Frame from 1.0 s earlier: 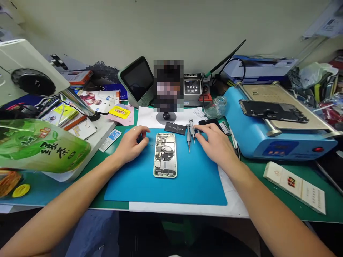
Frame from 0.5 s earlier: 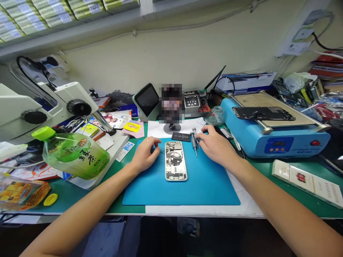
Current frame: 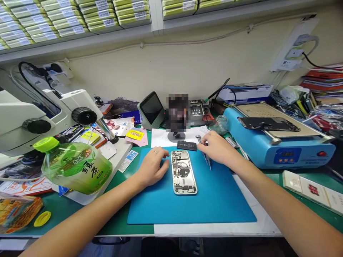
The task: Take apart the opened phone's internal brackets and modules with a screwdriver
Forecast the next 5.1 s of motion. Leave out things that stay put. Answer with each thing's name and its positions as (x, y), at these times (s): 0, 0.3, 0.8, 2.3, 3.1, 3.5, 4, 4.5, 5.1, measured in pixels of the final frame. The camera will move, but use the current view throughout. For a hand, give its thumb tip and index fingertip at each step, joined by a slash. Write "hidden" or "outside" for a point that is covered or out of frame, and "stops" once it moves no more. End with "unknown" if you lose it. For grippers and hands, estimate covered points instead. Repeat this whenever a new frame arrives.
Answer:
dark gray precision screwdriver: (207, 153) (207, 159) (190, 171) (177, 177) stops
left hand: (166, 159)/(168, 159) (170, 165)/(164, 169) (170, 178)/(159, 182) (169, 179)/(162, 183) stops
right hand: (197, 144)/(201, 146) (205, 156)/(206, 151) (193, 173)/(191, 154) (182, 183)/(171, 169) (182, 180)/(175, 168) (182, 180)/(175, 168) (182, 182)/(173, 170) (183, 179)/(176, 168) (184, 179)/(175, 166)

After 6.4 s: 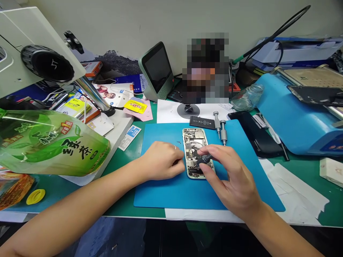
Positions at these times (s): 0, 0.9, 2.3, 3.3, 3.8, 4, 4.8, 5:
left hand: (181, 160)/(173, 165) (180, 160)/(171, 167) (181, 153)/(177, 158) (196, 183)/(200, 130) (197, 183)/(200, 132) (197, 184)/(199, 133) (197, 184)/(200, 144) (197, 184)/(199, 143)
right hand: (205, 165)/(205, 148) (205, 166)/(215, 141) (204, 168)/(208, 149) (207, 165)/(208, 148) (204, 166)/(203, 152) (203, 166)/(206, 149) (205, 165)/(214, 142) (204, 166)/(210, 145)

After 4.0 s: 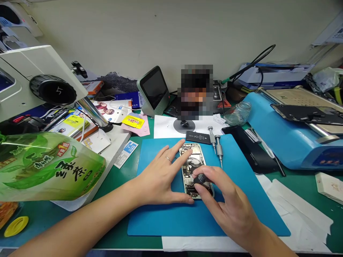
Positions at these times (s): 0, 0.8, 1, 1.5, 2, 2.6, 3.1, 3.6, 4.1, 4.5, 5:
left hand: (194, 204)/(193, 149) (194, 204)/(195, 159) (194, 204)/(194, 159) (195, 203)/(196, 160) (195, 203)/(195, 160) (195, 205)/(196, 163) (195, 205)/(197, 164) (195, 205)/(197, 166) stops
right hand: (199, 185)/(199, 168) (200, 183)/(206, 161) (199, 184)/(202, 164) (201, 190)/(195, 179) (200, 188)/(196, 177) (201, 185)/(205, 166) stops

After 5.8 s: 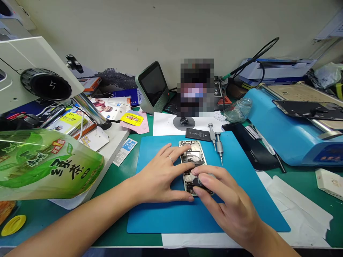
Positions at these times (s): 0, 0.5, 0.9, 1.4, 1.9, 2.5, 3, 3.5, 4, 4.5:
dark gray precision screwdriver: (198, 182) (200, 180) (200, 179) (204, 174) (210, 174) (215, 175) (220, 175) (230, 173) (232, 195) (225, 200)
left hand: (195, 201)/(197, 165) (195, 201)/(199, 165) (195, 201)/(198, 165) (195, 202)/(198, 165) (194, 190)/(191, 174) (187, 180)/(183, 181) (173, 177)/(165, 179) (165, 178)/(165, 173) (185, 191)/(180, 164) (164, 149)/(163, 136)
right hand: (201, 186)/(197, 175) (204, 184)/(199, 172) (204, 185)/(199, 169) (204, 182)/(211, 159) (207, 181)/(224, 157) (211, 182)/(234, 158) (215, 182)/(234, 157) (227, 173)/(232, 150) (207, 173)/(200, 167) (203, 175)/(193, 177)

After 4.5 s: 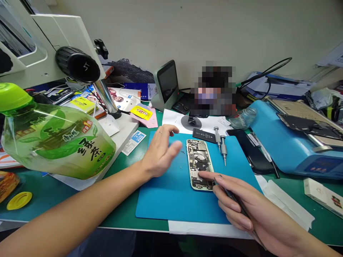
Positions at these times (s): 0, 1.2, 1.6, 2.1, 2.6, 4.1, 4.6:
dark gray precision screwdriver: (232, 195) (226, 198) (238, 200) (244, 156) hidden (220, 147) (220, 147)
silver precision screwdriver: (218, 137) (218, 137) (218, 137) (218, 137) (218, 137) (242, 153) (241, 151)
left hand: (182, 144)/(178, 132) (174, 140)/(177, 144) (181, 148)/(182, 150) (181, 149)/(183, 151) (181, 150)/(184, 152) (186, 151)/(191, 151) (187, 153)/(192, 152)
right hand: (213, 171)/(201, 174) (216, 175)/(197, 174) (228, 177)/(212, 179) (243, 154)/(238, 142) (233, 144)/(228, 141) (237, 157)/(246, 152) (237, 153)/(241, 144)

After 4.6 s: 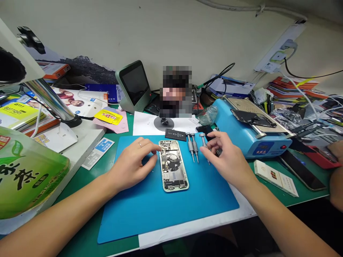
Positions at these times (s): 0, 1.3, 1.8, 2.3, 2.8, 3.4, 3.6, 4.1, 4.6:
silver precision screwdriver: (205, 144) (190, 144) stops
gray ringed precision screwdriver: (195, 147) (204, 154) (197, 154) (177, 160) (173, 159) (171, 159) (171, 159) (170, 161) (167, 164)
left hand: (156, 154)/(161, 153) (155, 154)/(161, 154) (171, 187)/(165, 151) (170, 190)/(155, 165) (169, 189)/(157, 163) (169, 189)/(157, 164) (169, 189)/(157, 164) (169, 188)/(157, 164) (170, 190)/(158, 166)
right hand: (201, 147)/(204, 138) (197, 155)/(196, 150) (195, 159)/(204, 141) (174, 168)/(178, 149) (171, 166)/(174, 149) (169, 166)/(171, 150) (170, 166)/(171, 150) (170, 168)/(170, 149) (165, 169)/(155, 155)

